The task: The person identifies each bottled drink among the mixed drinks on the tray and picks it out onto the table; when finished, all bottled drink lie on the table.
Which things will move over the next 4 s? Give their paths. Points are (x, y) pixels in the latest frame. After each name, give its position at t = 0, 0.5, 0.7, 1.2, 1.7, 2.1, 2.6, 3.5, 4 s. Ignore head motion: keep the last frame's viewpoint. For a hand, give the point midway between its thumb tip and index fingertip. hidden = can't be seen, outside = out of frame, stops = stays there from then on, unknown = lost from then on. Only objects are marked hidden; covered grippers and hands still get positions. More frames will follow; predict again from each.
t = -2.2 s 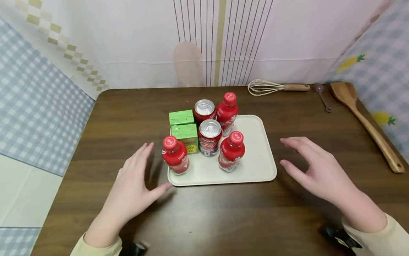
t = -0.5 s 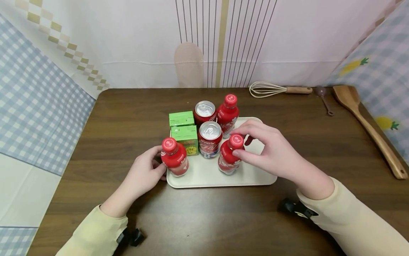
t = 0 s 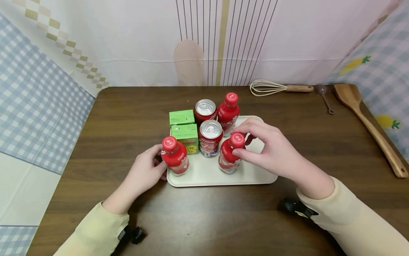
red drink bottle: (231, 153) (232, 153) (231, 153) (231, 153) (231, 153) (231, 153) (231, 153) (237, 148) (269, 131)
right hand: (234, 145) (234, 145) (234, 145) (235, 145) (235, 145) (234, 144) (234, 146) (243, 140) (277, 120)

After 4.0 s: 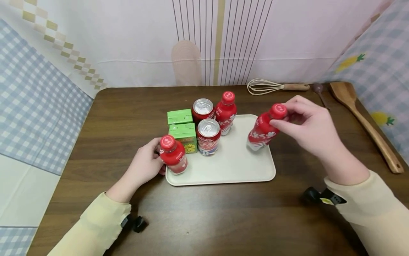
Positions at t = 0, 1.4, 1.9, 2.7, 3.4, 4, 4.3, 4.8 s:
red drink bottle: (265, 128) (291, 110) (294, 108) stops
right hand: (274, 118) (303, 94) (259, 108) (231, 103) stops

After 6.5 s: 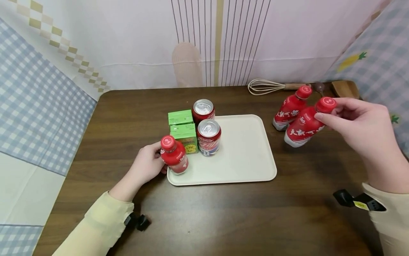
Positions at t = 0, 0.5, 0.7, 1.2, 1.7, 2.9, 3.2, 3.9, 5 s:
red drink bottle: (307, 124) (300, 129) (300, 131) stops
red drink bottle: (174, 155) (174, 155) (174, 155) (174, 155) (174, 155) (174, 155) (174, 155) (174, 155) (185, 161)
right hand: (322, 111) (313, 117) (312, 119) (313, 122) (314, 121) (191, 148) (179, 149) (170, 149) (182, 155)

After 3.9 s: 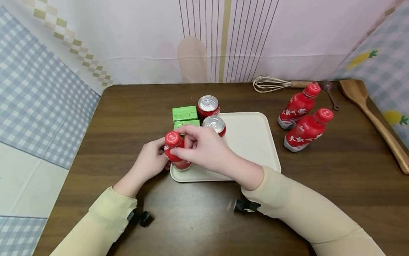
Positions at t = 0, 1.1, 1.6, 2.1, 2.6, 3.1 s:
red drink bottle: (177, 151) (189, 157) (212, 157) (264, 156) (311, 149) (315, 155)
right hand: (174, 145) (187, 151) (213, 152) (273, 148) (328, 139) (332, 146)

